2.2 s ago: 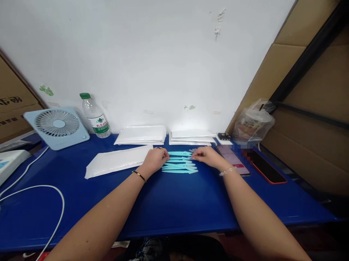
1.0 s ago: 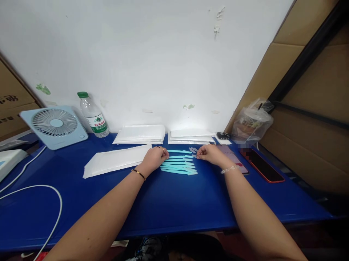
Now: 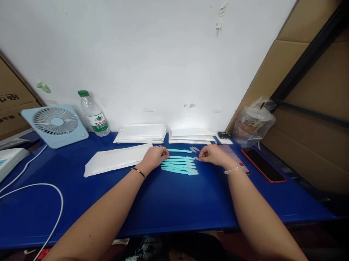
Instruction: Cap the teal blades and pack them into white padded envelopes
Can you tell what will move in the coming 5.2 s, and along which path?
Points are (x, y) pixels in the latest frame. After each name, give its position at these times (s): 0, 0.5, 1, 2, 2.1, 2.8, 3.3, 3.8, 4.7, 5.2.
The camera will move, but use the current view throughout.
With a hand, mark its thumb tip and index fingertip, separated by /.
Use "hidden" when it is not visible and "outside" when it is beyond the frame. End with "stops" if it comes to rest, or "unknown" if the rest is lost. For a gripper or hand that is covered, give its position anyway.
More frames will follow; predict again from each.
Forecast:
bunch of teal blades: (180, 167) (180, 167) (180, 167) (180, 167) (180, 167) (180, 167) (180, 167) (183, 170) (190, 204) (187, 186)
left hand: (168, 156)/(167, 158) (169, 157)/(167, 159) (168, 153)/(168, 152) (171, 153)/(172, 150) (174, 158)/(175, 152) (176, 160)/(176, 153) (175, 159)/(176, 152) (174, 160)/(174, 157) (180, 188)/(180, 181) (167, 183)/(168, 156)
right hand: (201, 160)/(200, 160) (194, 159)/(194, 160) (194, 150)/(195, 151) (198, 148)/(194, 147) (198, 149)/(196, 149) (194, 153)/(194, 153) (192, 152)/(191, 152) (185, 178)/(182, 153) (194, 190)/(186, 180) (193, 176)/(194, 174)

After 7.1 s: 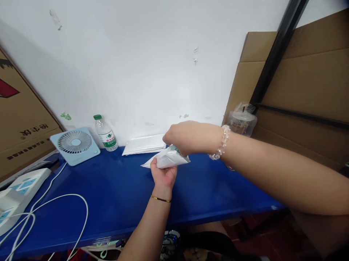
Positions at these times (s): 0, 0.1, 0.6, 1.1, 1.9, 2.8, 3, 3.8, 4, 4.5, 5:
white padded envelope: (166, 159) (166, 158) (161, 156) (157, 159) (165, 181) (161, 183) (175, 146) (190, 136) stops
white padded envelope: (144, 144) (144, 144) (144, 144) (144, 144) (144, 144) (144, 144) (144, 144) (144, 144) (144, 143) (162, 166) (156, 152)
left hand: (158, 156)/(163, 148) (159, 154)/(162, 146) (153, 153)/(160, 145) (148, 155)/(160, 148) (166, 204)/(168, 194) (155, 198)/(158, 190) (158, 193)/(149, 176) (160, 191)/(157, 179) (154, 183)/(150, 174) (151, 153)/(156, 155) (154, 144)/(152, 140)
right hand: (184, 149)/(178, 148) (178, 148)/(174, 145) (172, 160)/(176, 161) (165, 155)/(166, 156) (175, 203)/(174, 201) (175, 188)/(170, 187) (188, 135)/(190, 139) (165, 149)/(161, 140) (164, 145)/(164, 146) (185, 179)/(178, 178) (182, 180)/(178, 154)

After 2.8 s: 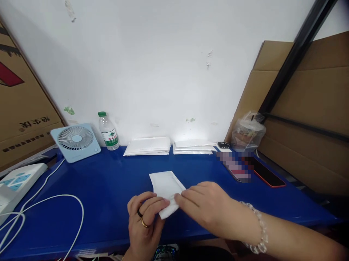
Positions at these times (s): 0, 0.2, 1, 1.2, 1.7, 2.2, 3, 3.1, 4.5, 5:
white padded envelope: (168, 191) (184, 152) (196, 141) stops
white padded envelope: (148, 145) (148, 145) (148, 145) (147, 144) (166, 171) (162, 156) (93, 139) (99, 138) (120, 176) (120, 176)
bunch of teal blades: hidden hidden hidden hidden hidden (191, 175) (173, 177) (172, 178) (186, 185) (186, 185)
left hand: (160, 208)/(165, 200) (162, 201)/(155, 183) (164, 199)/(161, 186) (158, 190)/(154, 179) (155, 156)/(160, 159) (161, 147)/(158, 143) (112, 134)/(111, 127) (118, 134)/(112, 125) (178, 175)/(177, 175) (177, 170)/(175, 171)
right hand: (184, 200)/(178, 198) (199, 141)/(200, 146) (169, 153)/(166, 143) (168, 148)/(168, 149) (190, 187)/(183, 186) (186, 187)/(182, 160) (183, 180)/(177, 169) (184, 180)/(177, 169) (195, 169)/(195, 168) (192, 169)/(192, 168)

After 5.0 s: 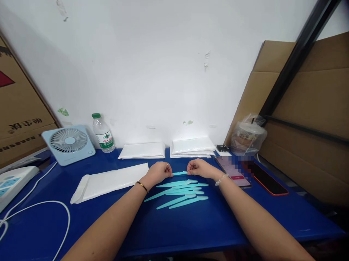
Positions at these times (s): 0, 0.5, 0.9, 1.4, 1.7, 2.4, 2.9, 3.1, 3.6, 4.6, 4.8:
teal blade: hidden (177, 183) (178, 182) (181, 175) (180, 174) (181, 175) hidden hidden hidden hidden hidden
teal blade: hidden hidden hidden hidden hidden (186, 185) (184, 175) (184, 175) (176, 176) (178, 175) hidden
left hand: (172, 176)/(170, 176) (171, 173)/(168, 174) (173, 173)/(171, 171) (172, 177)/(171, 175) (174, 174)/(175, 165) (175, 174)/(176, 171) (179, 178)/(173, 184) (172, 178)/(167, 186) (166, 179)/(156, 180) (167, 178)/(166, 177) (164, 192)/(162, 185)
right hand: (188, 174)/(189, 174) (187, 173)/(187, 173) (192, 182)/(193, 178) (193, 178)/(193, 174) (189, 176)/(188, 169) (205, 188)/(204, 184) (197, 178)/(198, 176) (199, 178)/(200, 176) (191, 179)/(191, 178) (196, 172)/(196, 173) (193, 173)/(193, 175)

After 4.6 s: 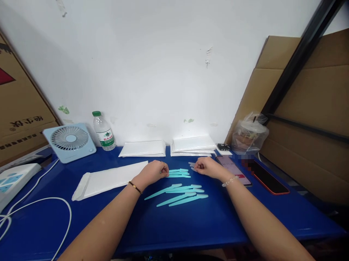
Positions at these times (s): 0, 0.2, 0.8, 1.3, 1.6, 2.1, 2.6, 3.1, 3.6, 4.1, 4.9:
teal blade: hidden hidden (176, 199) (176, 199) (176, 199) (176, 199) (176, 199) (175, 200) (181, 170) hidden hidden
teal blade: (188, 200) (188, 200) (188, 200) (188, 200) (188, 200) (188, 200) (188, 200) (188, 200) (188, 200) (187, 182) (179, 163)
left hand: (168, 175)/(167, 175) (164, 189)/(163, 183) (165, 177)/(166, 179) (176, 176)/(177, 163) (179, 175)/(179, 176) (174, 174)/(177, 169) (174, 169)/(175, 172) (176, 174)/(177, 170) (175, 172)/(177, 171) (184, 181)/(182, 185) (173, 164)/(173, 167)
right hand: (196, 170)/(197, 171) (194, 171)/(194, 173) (192, 171)/(193, 172) (197, 188)/(197, 186) (192, 177)/(194, 177) (199, 190)/(198, 186) (195, 171)/(196, 172) (191, 194)/(192, 192) (195, 170)/(196, 170) (193, 188)/(194, 186) (194, 159)/(193, 162)

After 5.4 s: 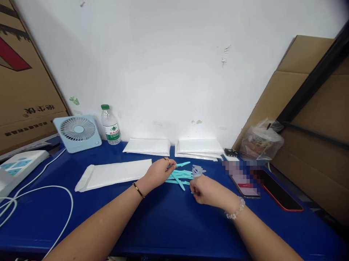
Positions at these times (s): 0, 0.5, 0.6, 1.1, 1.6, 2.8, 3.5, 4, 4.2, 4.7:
teal blade: (182, 165) (182, 166) (183, 166) (186, 169) (187, 157) (181, 160) stops
left hand: (176, 166)/(176, 169) (177, 166)/(177, 171) (178, 166)/(177, 171) (180, 169)/(180, 173) (178, 170)/(177, 161) (173, 165)/(172, 164) (175, 165)/(174, 163) (175, 172)/(174, 170) (174, 172)/(173, 173) (175, 167)/(173, 169)
right hand: (197, 197)/(195, 197) (201, 165)/(200, 162) (200, 165)/(201, 165) (194, 164)/(196, 169) (198, 158)/(198, 161) (193, 164)/(192, 163) (190, 165)/(189, 164) (195, 164)/(195, 165) (194, 171)/(195, 171) (190, 169)/(190, 170)

